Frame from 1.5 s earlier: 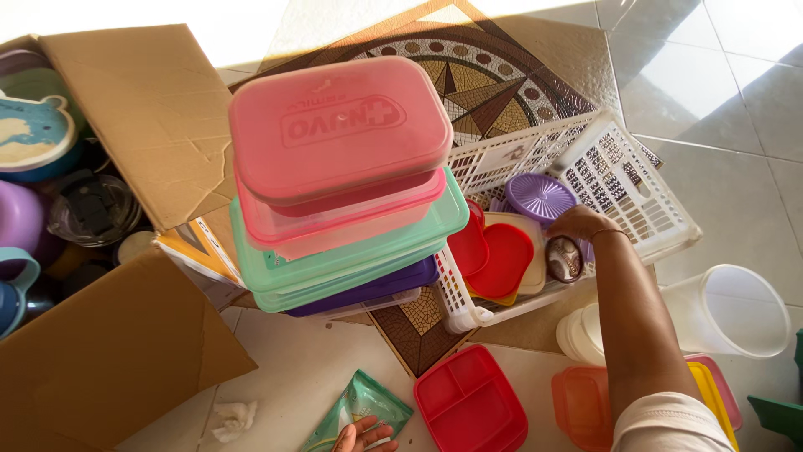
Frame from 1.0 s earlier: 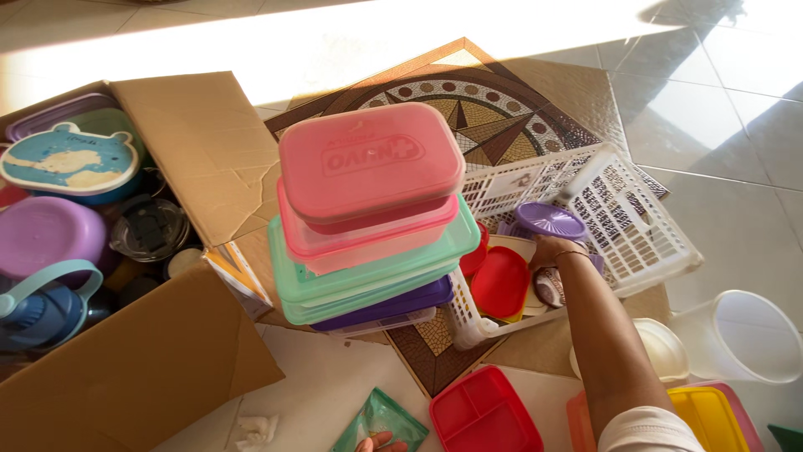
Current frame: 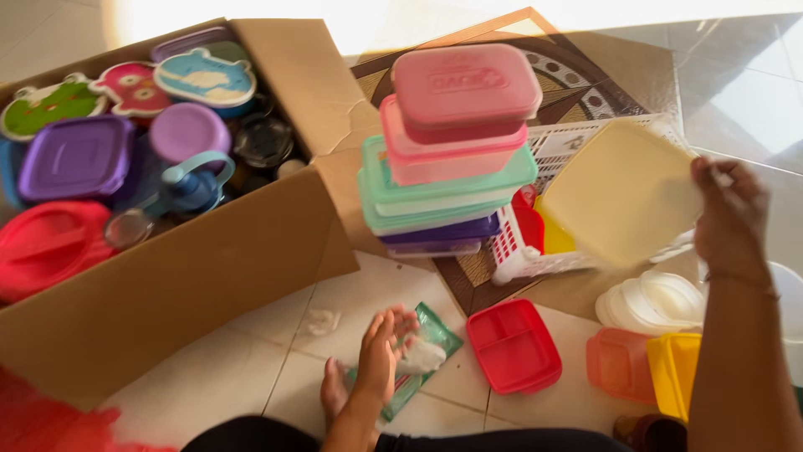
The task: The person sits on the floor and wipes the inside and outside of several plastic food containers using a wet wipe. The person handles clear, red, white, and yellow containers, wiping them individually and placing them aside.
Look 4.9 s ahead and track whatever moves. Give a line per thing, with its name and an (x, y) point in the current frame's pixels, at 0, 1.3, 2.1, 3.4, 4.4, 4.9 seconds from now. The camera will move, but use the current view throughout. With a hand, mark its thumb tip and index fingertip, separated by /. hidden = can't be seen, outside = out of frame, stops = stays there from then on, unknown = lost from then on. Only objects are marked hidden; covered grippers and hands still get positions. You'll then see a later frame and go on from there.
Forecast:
cream square lid: (624, 193) (428, 345) (445, 349) (425, 338) (396, 319) (387, 312)
white wet wipe: (420, 358) (461, 307) (414, 301) (396, 328) (396, 343) (385, 355)
left hand: (386, 312)/(402, 307) (378, 336)/(406, 315) (389, 343)/(411, 321) (355, 332)/(401, 324) (343, 329)/(381, 309) (329, 323)/(373, 306)
right hand: (689, 167)/(692, 174) (489, 328)/(483, 314) (396, 381)/(405, 320) (369, 425)/(384, 340) (368, 444)/(392, 349) outside/(368, 374)

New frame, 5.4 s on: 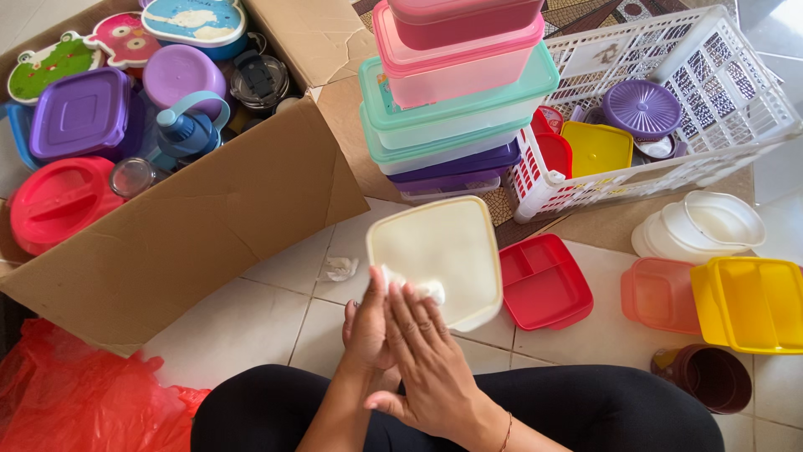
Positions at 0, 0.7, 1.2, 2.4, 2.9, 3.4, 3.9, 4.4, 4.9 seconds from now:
cream square lid: (435, 264) (446, 289) (466, 284) (453, 279) (432, 286) (481, 288) (445, 279) (421, 267) (486, 302)
white wet wipe: (412, 286) (482, 230) (447, 244) (457, 237) (442, 285) (547, 258) (545, 247) (462, 288) (436, 284)
left hand: (365, 269)/(413, 264) (387, 280)/(429, 265) (398, 288)/(424, 271) (397, 284)/(429, 268) (358, 261)/(404, 251) (398, 275)/(418, 253) (376, 269)/(415, 256) (353, 271)/(395, 250) (415, 292)/(448, 278)
right hand: (369, 394)/(394, 296) (450, 286)/(481, 229) (406, 336)/(421, 255) (415, 315)/(434, 247) (411, 360)/(392, 303) (529, 259)/(525, 258) (565, 245)/(557, 222) (467, 296)/(466, 285) (438, 298)/(437, 282)

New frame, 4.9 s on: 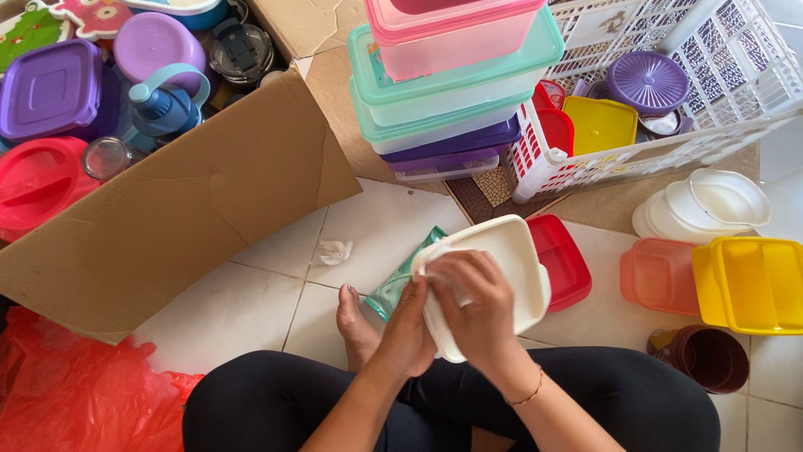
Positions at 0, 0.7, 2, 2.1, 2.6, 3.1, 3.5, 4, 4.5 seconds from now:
cream square lid: (484, 285) (440, 271) (468, 297) (468, 303) (473, 305) (491, 285) (494, 293) (472, 271) (467, 294)
white wet wipe: (433, 267) (490, 231) (486, 232) (481, 237) (488, 246) (436, 285) (457, 269) (428, 298) (493, 230)
left hand: (411, 275)/(445, 260) (374, 261)/(420, 250) (436, 320)/(437, 259) (438, 324)/(441, 262) (437, 319)/(440, 249) (439, 330)/(438, 250) (446, 332)/(446, 259) (441, 312)/(431, 253) (439, 327)/(444, 252)
right hand: (435, 281)/(434, 265) (496, 249)/(494, 239) (465, 263)/(461, 242) (477, 248)/(479, 237) (492, 252)/(488, 242) (438, 289)/(448, 272) (450, 266)/(471, 252) (428, 301)/(437, 279) (485, 226)/(499, 226)

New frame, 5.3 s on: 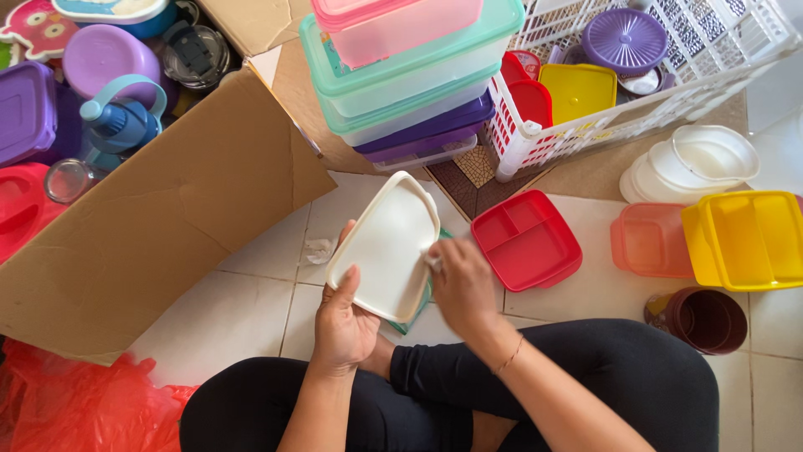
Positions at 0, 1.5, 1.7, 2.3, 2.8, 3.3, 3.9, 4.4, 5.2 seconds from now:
cream square lid: (386, 247) (416, 264) (412, 250) (456, 343) (522, 237) (521, 231) (527, 238) (525, 234) (509, 226)
red divided container: (526, 240) (526, 240) (526, 240) (526, 240) (526, 240) (526, 240) (526, 240) (526, 240) (540, 259)
white wet wipe: (434, 260) (434, 233) (382, 305) hidden hidden hidden hidden hidden (575, 222)
left hand: (351, 264)/(355, 223) (351, 265)/(381, 223) (329, 262)/(365, 220) (432, 302)/(459, 285) (493, 188)/(492, 162) (468, 248)/(467, 237) (489, 252)/(485, 243) (489, 245)/(480, 237) (467, 224)/(464, 229)
right hand: (435, 261)/(436, 252) (449, 252)/(445, 238) (400, 321)/(385, 310) (612, 213)/(599, 210) (581, 230)/(586, 206) (566, 216)/(565, 207) (570, 221)/(575, 219) (564, 220)/(577, 217) (554, 230)/(561, 234)

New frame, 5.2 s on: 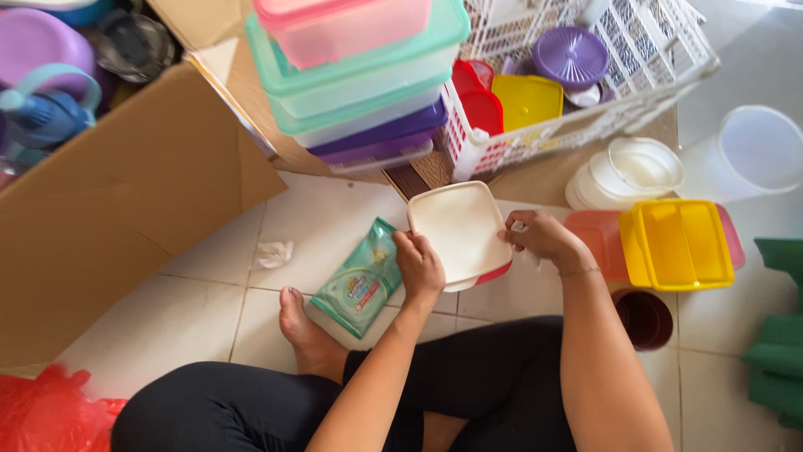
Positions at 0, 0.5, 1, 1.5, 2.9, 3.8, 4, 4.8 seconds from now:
cream square lid: (459, 234) (430, 288) (450, 347) (446, 361) (391, 307) (412, 329) (443, 236) (405, 228)
red divided container: (483, 267) (458, 351) (445, 326) (438, 337) (430, 323) (444, 328) (477, 260) (424, 255)
white wet wipe: (521, 231) (514, 310) hidden hidden (503, 325) (523, 316) (529, 272) (468, 278)
green wet wipes pack: (361, 279) (361, 279) (361, 279) (361, 279) (361, 279) (361, 279) (333, 306) (395, 326)
left hand: (417, 232)/(415, 236) (362, 273)/(378, 257) (381, 359)/(390, 304) (374, 298)/(378, 327) (308, 263)/(321, 256) (331, 254)/(377, 263) (380, 271)/(365, 244) (403, 298)/(395, 289)
right hand: (502, 239)/(508, 243) (486, 294)/(473, 244) (480, 241)/(496, 270) (445, 262)/(471, 287) (428, 304)/(432, 301) (439, 293)/(452, 292) (496, 229)/(491, 240) (442, 234)/(438, 252)

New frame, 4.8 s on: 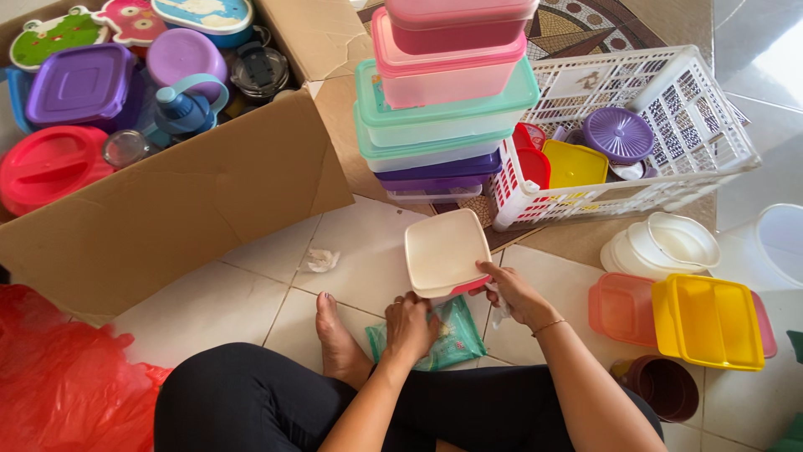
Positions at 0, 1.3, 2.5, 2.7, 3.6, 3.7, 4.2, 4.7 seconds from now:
cream square lid: (448, 252) (443, 230) stops
yellow divided container: (709, 321) (709, 321) (701, 311) (728, 315) (421, 278) (427, 278) (409, 258) (416, 260)
white wet wipe: (498, 308) (476, 263) hidden hidden hidden hidden hidden hidden
green wet wipes pack: (429, 336) (414, 346) stops
left hand: (436, 316)/(430, 307) (442, 311)/(431, 274) (460, 323)/(446, 280) (457, 316)/(441, 272) (379, 265)/(392, 251) (399, 278)/(398, 259) (387, 262)/(381, 246) (374, 269)/(379, 259)
right hand: (480, 263)/(473, 280) (471, 270)/(482, 243) (644, 311)/(660, 296) (667, 317)/(680, 296) (387, 341)/(383, 329) (393, 324)/(383, 315) (432, 275)/(433, 269) (384, 297)/(375, 283)

